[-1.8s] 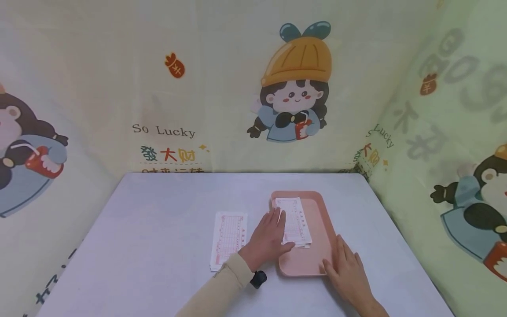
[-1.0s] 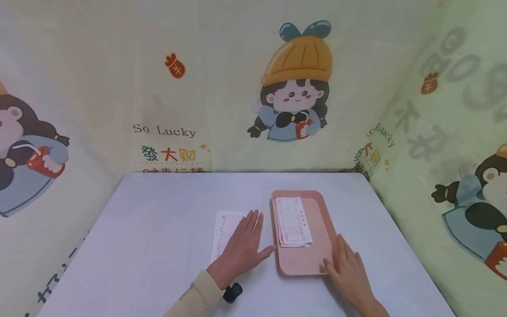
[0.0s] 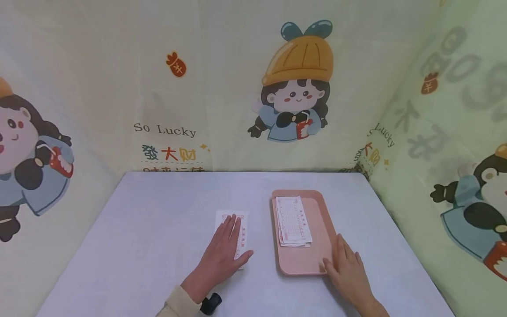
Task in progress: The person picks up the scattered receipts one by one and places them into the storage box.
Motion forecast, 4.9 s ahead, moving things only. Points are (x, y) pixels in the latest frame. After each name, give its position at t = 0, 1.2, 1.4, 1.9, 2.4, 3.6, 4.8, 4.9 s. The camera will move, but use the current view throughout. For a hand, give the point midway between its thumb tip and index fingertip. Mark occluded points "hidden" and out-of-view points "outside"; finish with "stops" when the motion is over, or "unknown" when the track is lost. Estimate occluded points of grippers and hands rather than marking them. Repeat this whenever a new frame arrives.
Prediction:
left hand: (244, 238) (242, 250) (242, 253) (239, 255) (238, 255) (238, 254) (234, 248) (233, 247)

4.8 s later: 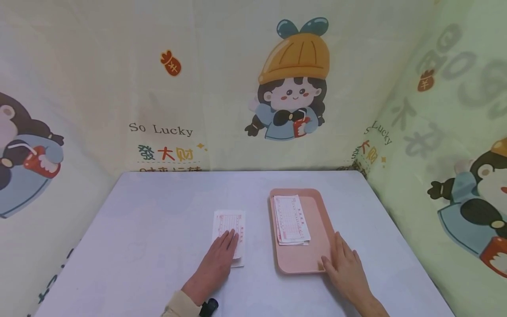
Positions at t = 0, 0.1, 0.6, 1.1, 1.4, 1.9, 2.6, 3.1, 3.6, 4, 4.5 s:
white receipt with red print: (229, 235) (229, 235) (227, 232) (227, 230) (228, 229) (230, 225) (235, 219) (240, 215) (249, 211) (259, 208) (270, 207)
left hand: (232, 248) (231, 247) (229, 242) (230, 240) (231, 238) (234, 235) (239, 231) (244, 225) (251, 220) (260, 218) (273, 217)

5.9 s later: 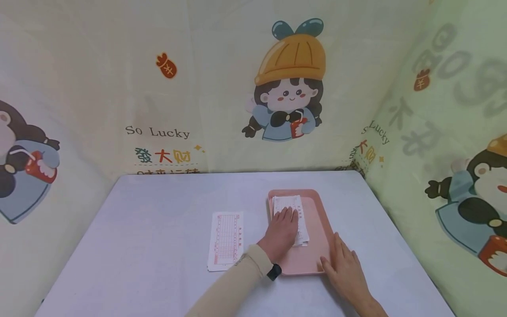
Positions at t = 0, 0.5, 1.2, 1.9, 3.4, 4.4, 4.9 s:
left hand: (295, 219) (295, 222) (303, 229) (286, 222) (245, 227) unknown

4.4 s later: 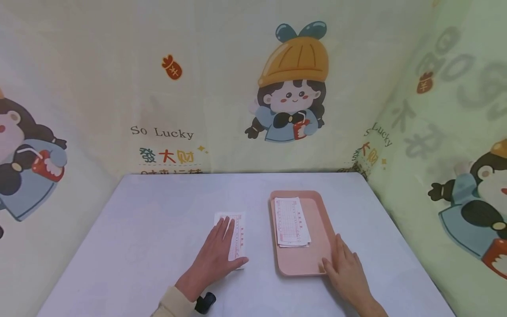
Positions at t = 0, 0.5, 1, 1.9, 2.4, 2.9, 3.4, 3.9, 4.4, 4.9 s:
white receipt with red print: (232, 240) (232, 240) (229, 239) (229, 239) (229, 239) (230, 240) (229, 240) (229, 238) (228, 235) (228, 230)

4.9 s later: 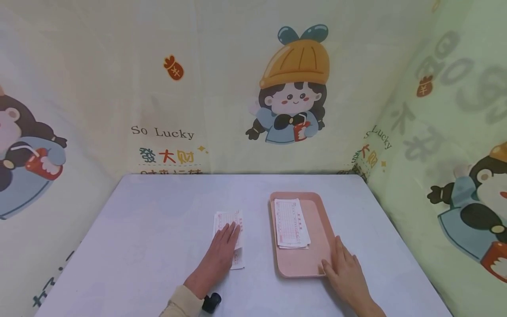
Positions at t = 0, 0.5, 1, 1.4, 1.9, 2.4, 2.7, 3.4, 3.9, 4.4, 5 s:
white receipt with red print: (228, 231) (229, 223) (233, 218) (240, 216) (250, 213) (263, 210) (266, 210) (285, 213) (291, 221) stops
left hand: (236, 241) (237, 232) (241, 228) (248, 225) (257, 222) (268, 220) (271, 221) (292, 221) (299, 226) (300, 228) (299, 234)

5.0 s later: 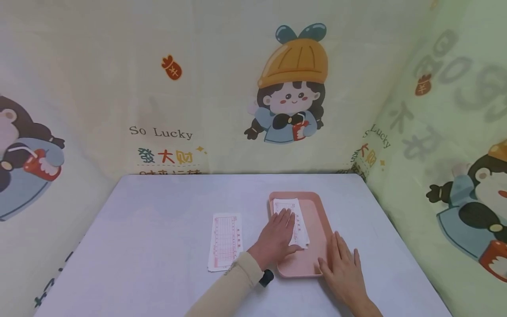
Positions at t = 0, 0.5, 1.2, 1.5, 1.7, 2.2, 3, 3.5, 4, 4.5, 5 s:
left hand: (298, 234) (278, 229) (253, 230) (246, 230) (243, 234) (238, 239) (235, 251) stops

